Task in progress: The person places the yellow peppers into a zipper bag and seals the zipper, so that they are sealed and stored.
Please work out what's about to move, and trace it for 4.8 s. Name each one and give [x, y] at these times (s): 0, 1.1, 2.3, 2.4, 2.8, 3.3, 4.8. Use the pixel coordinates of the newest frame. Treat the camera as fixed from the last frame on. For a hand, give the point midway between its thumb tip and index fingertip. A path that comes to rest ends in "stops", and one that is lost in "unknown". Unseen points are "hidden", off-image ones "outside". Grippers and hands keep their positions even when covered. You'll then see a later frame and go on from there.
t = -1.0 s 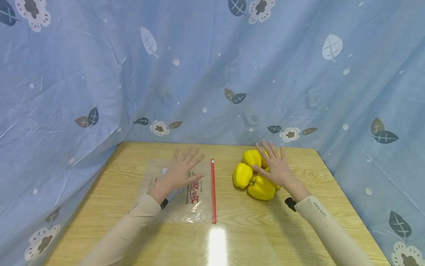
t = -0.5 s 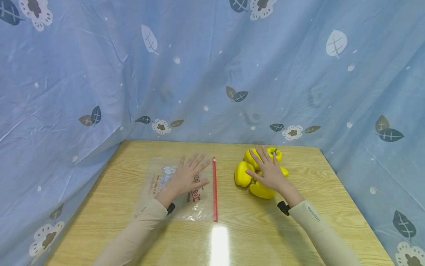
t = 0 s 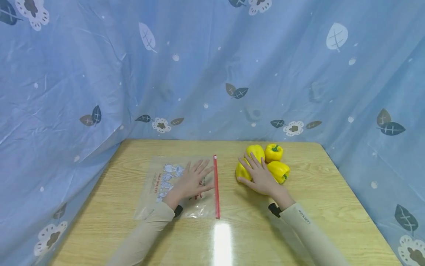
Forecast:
right hand: [240, 169] [222, 188] [217, 190] stops

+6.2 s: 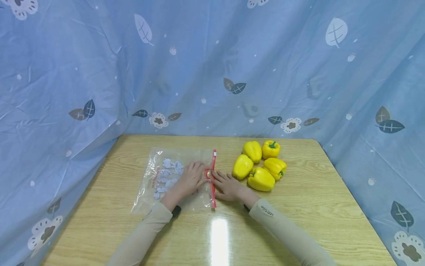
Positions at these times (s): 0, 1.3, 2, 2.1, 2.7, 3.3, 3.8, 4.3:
left hand: [210, 173] [204, 157] [207, 159] stops
right hand: [212, 187] [211, 182] [211, 182] [211, 182] [212, 183] [220, 177] [233, 174] [254, 171]

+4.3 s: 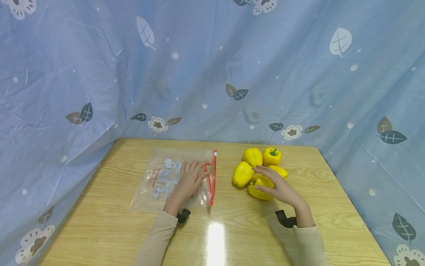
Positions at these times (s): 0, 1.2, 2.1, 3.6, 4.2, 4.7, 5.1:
yellow bell pepper: [262, 188] [262, 188] [262, 187] [252, 180] [236, 185] [226, 189] [223, 190]
right hand: [256, 180] [268, 187] [268, 186] [259, 180] [242, 185] [230, 188] [225, 188]

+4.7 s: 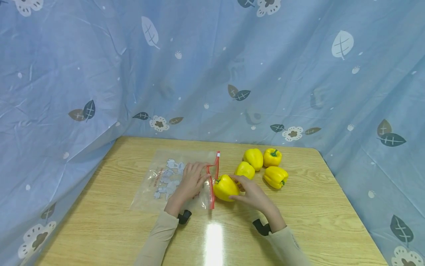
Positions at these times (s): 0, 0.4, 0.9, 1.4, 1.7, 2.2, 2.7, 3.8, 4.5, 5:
yellow bell pepper: [226, 188] [224, 189] [219, 188] [215, 188] [212, 188] [207, 189] [202, 191] stops
right hand: [231, 187] [226, 188] [223, 188] [224, 187] [222, 187] [218, 188] [214, 189] [229, 178] [246, 172] [249, 172]

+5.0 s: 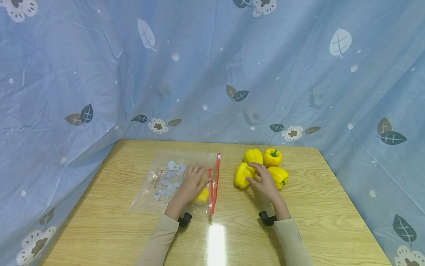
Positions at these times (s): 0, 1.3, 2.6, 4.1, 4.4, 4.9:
yellow bell pepper: [244, 175] [239, 180] [223, 178] [212, 183] [209, 185] [208, 186]
right hand: [248, 172] [243, 176] [228, 176] [221, 180] [219, 182] [218, 183]

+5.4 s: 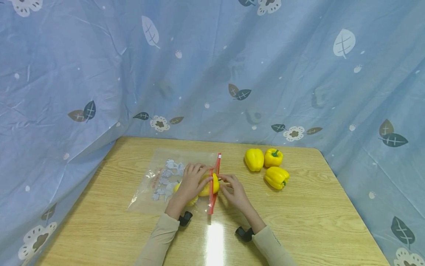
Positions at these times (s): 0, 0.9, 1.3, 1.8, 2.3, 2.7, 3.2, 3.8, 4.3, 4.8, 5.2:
yellow bell pepper: [209, 185] [203, 189] stops
right hand: [220, 182] [216, 183] [214, 186] [214, 186] [223, 178] [232, 172] [245, 165] [252, 156] [253, 155] [252, 157] [248, 160]

